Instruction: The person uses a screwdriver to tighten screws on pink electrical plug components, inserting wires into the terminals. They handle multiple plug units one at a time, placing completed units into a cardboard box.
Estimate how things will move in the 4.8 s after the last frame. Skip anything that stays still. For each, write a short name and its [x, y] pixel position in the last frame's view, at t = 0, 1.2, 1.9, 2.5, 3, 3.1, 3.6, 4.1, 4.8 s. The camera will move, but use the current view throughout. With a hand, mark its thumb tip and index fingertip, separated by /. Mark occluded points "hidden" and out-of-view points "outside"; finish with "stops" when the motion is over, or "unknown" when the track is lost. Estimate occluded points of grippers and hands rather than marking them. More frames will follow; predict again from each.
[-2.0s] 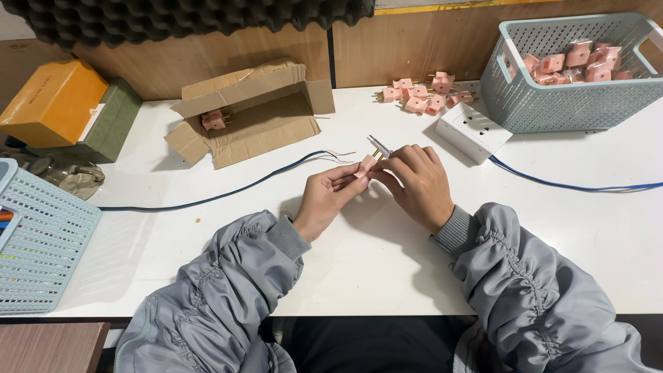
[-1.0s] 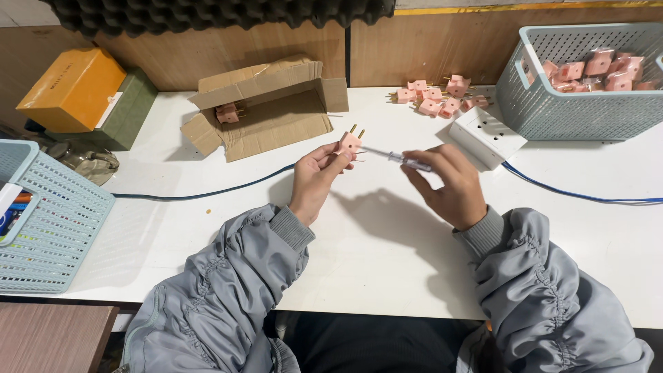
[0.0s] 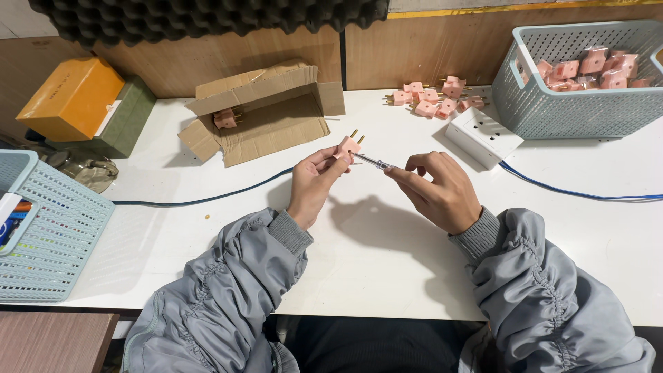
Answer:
clear-handled screwdriver: [382, 165] [382, 166] [380, 164] [388, 177] [382, 172] [383, 172] [387, 169] [385, 176] [385, 178]
left hand: [349, 157]/[346, 146] [348, 159]/[340, 146] [343, 159]/[339, 152] [351, 165]/[347, 167] [346, 162]/[334, 156] [349, 160]/[337, 150] [354, 161]/[351, 153] stops
right hand: [399, 170]/[390, 169] [390, 176]/[390, 166] [386, 173]/[392, 168] [381, 182]/[384, 169] [385, 177]/[383, 174] [383, 176]/[383, 172] [389, 175]/[390, 164] [385, 181]/[386, 172] [384, 181]/[386, 174]

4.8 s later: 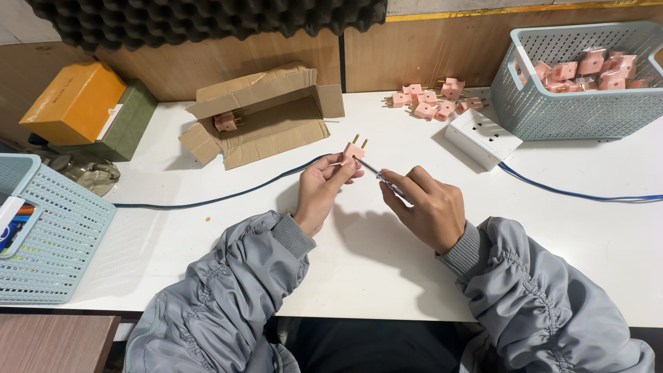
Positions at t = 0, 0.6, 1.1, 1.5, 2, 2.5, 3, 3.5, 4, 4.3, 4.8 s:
pink two-pin plug: [353, 153] [350, 152] [344, 154] [353, 159] [364, 176] [367, 183] [367, 184] [360, 180] [362, 179] [358, 178] [344, 150]
clear-handled screwdriver: [384, 180] [376, 172] [388, 172] [384, 175] [386, 181] [389, 187] [390, 187] [392, 189] [397, 181] [381, 188] [388, 166]
left hand: [354, 164]/[351, 156] [353, 164]/[347, 154] [346, 164]/[337, 155] [352, 169]/[348, 166] [360, 182]/[356, 181] [360, 186]/[357, 188] [358, 185]/[355, 190] [354, 184]/[351, 186] [357, 184]/[353, 187] [356, 183]/[352, 185] [347, 159]/[342, 147]
right hand: [384, 184]/[385, 176] [389, 185]/[380, 174] [388, 178]/[394, 171] [385, 181]/[389, 174] [395, 178]/[388, 181] [388, 191]/[384, 186] [390, 192]/[387, 183] [387, 195]/[390, 182] [392, 190]/[400, 173] [388, 187]/[383, 185] [397, 171]/[391, 157]

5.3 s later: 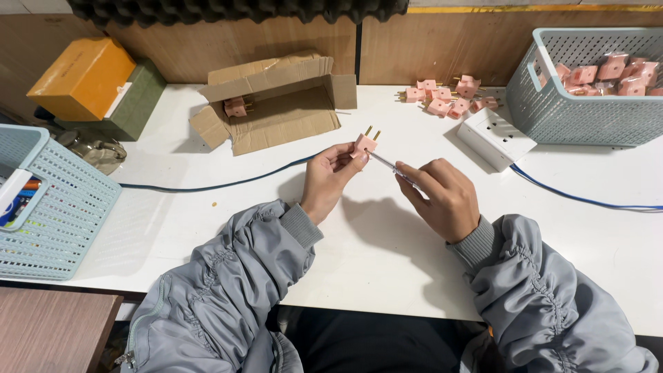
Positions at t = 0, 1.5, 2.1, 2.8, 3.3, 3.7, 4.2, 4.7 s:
pink two-pin plug: [365, 145] [346, 131] [365, 141] [384, 162] [387, 163] [318, 129] [218, 125] [241, 109]
clear-handled screwdriver: [399, 172] [416, 142] [423, 152] [403, 150] stops
left hand: [367, 156]/[362, 147] [346, 138]/[341, 127] [359, 147]/[360, 135] [383, 176]/[380, 150] [385, 175]/[382, 149] [336, 153]/[322, 134] [312, 160]/[292, 133] [304, 170]/[284, 144]
right hand: [403, 174]/[401, 167] [425, 153]/[420, 137] [428, 159]/[425, 145] [391, 169]/[390, 149] [391, 172]/[394, 147] [324, 137]/[329, 119] [221, 130]/[221, 119] [246, 110]/[244, 104]

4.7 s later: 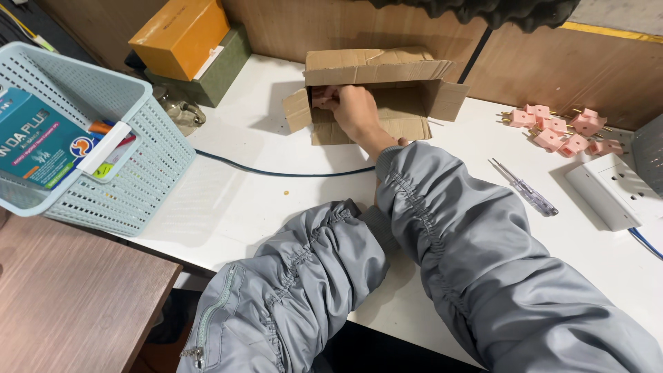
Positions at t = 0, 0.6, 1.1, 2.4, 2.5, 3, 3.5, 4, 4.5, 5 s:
clear-handled screwdriver: [525, 189] [525, 189] [525, 189] [517, 190] [528, 188] [569, 177] [569, 201] [556, 207] [527, 228] [519, 231]
pink two-pin plug: [550, 139] [550, 139] [518, 151] [472, 187] [471, 186] [480, 214] [477, 226] [477, 235] stops
left hand: [375, 179]/[359, 147] [403, 186]/[388, 150] [452, 187]/[445, 161] [484, 198]/[474, 167] [479, 198]/[469, 165] [483, 207]/[470, 211] [482, 241]/[470, 211] [482, 259]/[474, 219] [483, 254]/[473, 227] [484, 257]/[473, 232]
right hand: [328, 103]/[327, 96] [352, 148]/[352, 136] [509, 160]/[516, 149] [531, 203]/[536, 193] [540, 199]/[544, 190] [593, 183]/[606, 169] [606, 186]/[597, 173] [585, 196]/[582, 180] [536, 224]/[536, 205] [521, 227]/[525, 210]

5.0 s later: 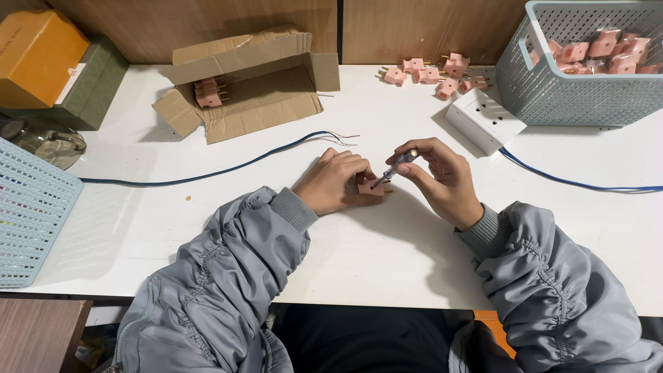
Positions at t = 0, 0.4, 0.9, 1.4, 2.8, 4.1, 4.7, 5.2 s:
clear-handled screwdriver: [393, 170] [385, 165] [387, 164] [385, 167] [387, 167] [393, 163] [422, 135] [412, 152]
pink two-pin plug: [371, 188] [371, 187] [374, 190] [374, 190] [374, 190] [373, 190] [371, 165] [358, 139]
left hand: [383, 203]/[372, 183] [384, 203]/[372, 186] [385, 203]/[374, 185] [385, 207]/[374, 187] [385, 205]/[375, 185] [387, 203]/[376, 182] [363, 176]/[371, 168] [352, 152]/[357, 138]
right hand: [394, 166]/[395, 150] [379, 160]/[382, 138] [392, 148]/[379, 131] [394, 154]/[379, 130] [394, 156]/[389, 127] [400, 150]/[402, 114] [435, 122]/[444, 104] [422, 161]/[421, 147]

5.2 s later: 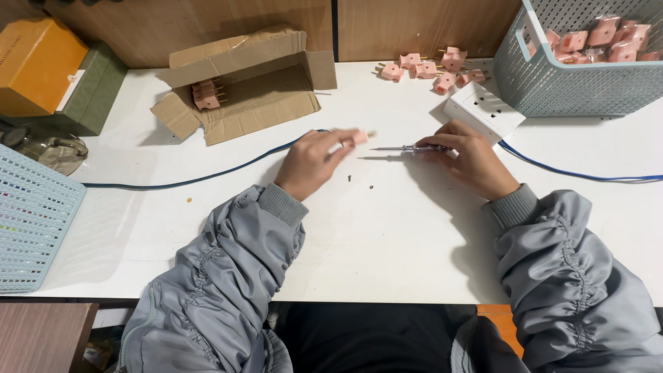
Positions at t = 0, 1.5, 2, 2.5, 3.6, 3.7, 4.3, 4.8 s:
clear-handled screwdriver: [411, 149] [412, 218] [394, 201] [383, 176] [393, 169] [386, 162] [400, 157] [418, 131]
pink two-pin plug: [356, 138] [332, 116] [335, 117] [335, 117] [339, 121] [338, 120] [339, 124] [369, 179]
tiny metal nut: [371, 186] [371, 186] [373, 205] [365, 179] [364, 173] [361, 164] hidden hidden
left hand: [351, 151]/[356, 137] [333, 123]/[326, 106] [336, 126]/[329, 110] [336, 127]/[329, 111] [339, 129]/[334, 113] [339, 130]/[334, 114] [341, 133]/[335, 118] [369, 181]/[371, 174]
right hand: [422, 158]/[421, 144] [423, 218]/[409, 211] [405, 205]/[398, 194] [394, 188]/[390, 175] [403, 169]/[399, 163] [399, 165]/[395, 158] [410, 161]/[408, 153] [425, 139]/[425, 128]

